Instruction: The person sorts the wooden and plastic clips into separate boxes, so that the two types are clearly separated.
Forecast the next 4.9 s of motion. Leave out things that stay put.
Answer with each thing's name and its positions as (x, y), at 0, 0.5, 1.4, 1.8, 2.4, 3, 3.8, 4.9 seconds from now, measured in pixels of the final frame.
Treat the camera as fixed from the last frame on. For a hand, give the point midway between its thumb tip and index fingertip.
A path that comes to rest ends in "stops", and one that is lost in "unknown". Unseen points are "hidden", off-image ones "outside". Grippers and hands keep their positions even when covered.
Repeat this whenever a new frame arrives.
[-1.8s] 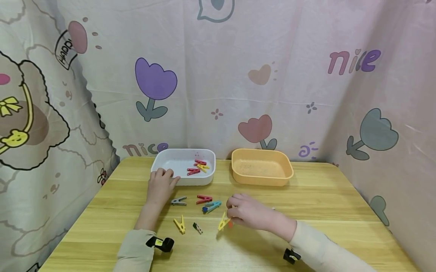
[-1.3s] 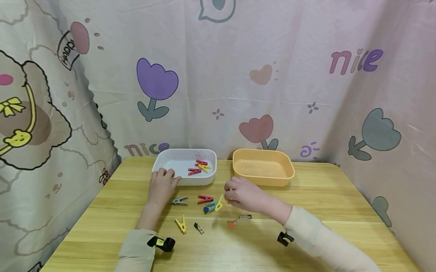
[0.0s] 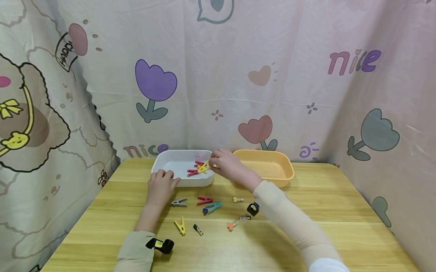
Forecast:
yellow plastic clip: (204, 167) (198, 161) (191, 157) (189, 157) (187, 168) stops
right hand: (205, 169) (198, 163) (191, 160) (189, 160) (187, 157) (188, 158) (197, 161) (210, 192)

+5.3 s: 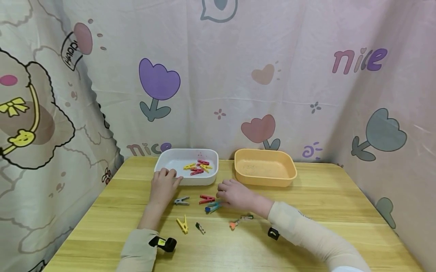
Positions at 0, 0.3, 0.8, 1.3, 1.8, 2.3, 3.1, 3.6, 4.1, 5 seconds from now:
light blue plastic clip: (217, 206) (216, 206) (217, 206) (217, 206) (219, 196) (217, 183) (205, 165) (197, 160) (195, 155) (189, 149)
right hand: (214, 204) (215, 207) (214, 207) (216, 206) (219, 197) (217, 183) (203, 167) (195, 163) (192, 158) (187, 153)

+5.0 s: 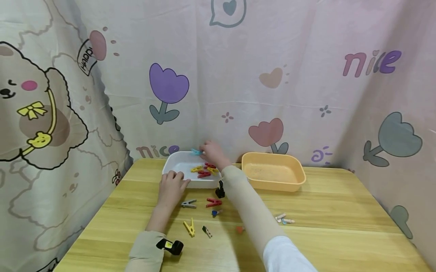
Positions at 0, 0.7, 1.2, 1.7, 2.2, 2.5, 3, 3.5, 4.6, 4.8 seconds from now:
light blue plastic clip: (197, 152) (191, 164) stops
right hand: (195, 155) (189, 155) (191, 155) (193, 157) (199, 160) (201, 164) (209, 174) (213, 190) (215, 206) (215, 205)

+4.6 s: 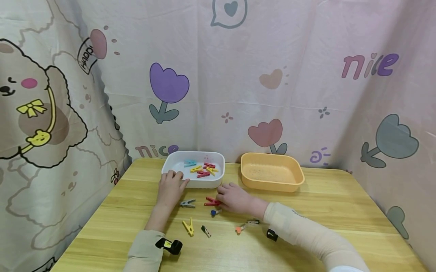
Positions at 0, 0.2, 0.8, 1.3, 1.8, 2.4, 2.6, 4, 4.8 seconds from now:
red plastic clip: (213, 202) (212, 203) (213, 202) (215, 192) (215, 181) (210, 170) (209, 169) (187, 162) (186, 160)
right hand: (214, 206) (214, 205) (214, 202) (216, 191) (216, 181) (211, 171) (209, 170) (188, 165) (186, 162)

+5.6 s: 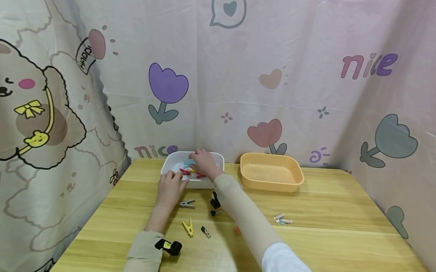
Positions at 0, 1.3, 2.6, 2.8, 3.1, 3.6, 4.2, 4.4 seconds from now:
right hand: (184, 164) (197, 164) (194, 187) (192, 192) (189, 199) (188, 206) stops

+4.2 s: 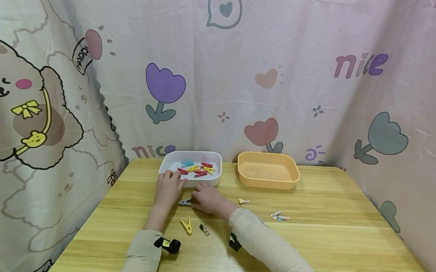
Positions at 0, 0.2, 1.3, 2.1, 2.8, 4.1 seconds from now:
gray plastic clip: (186, 202) (187, 202) (200, 189) (205, 173) (200, 165) (192, 176)
right hand: (188, 205) (189, 203) (202, 190) (207, 174) (200, 166) (188, 168)

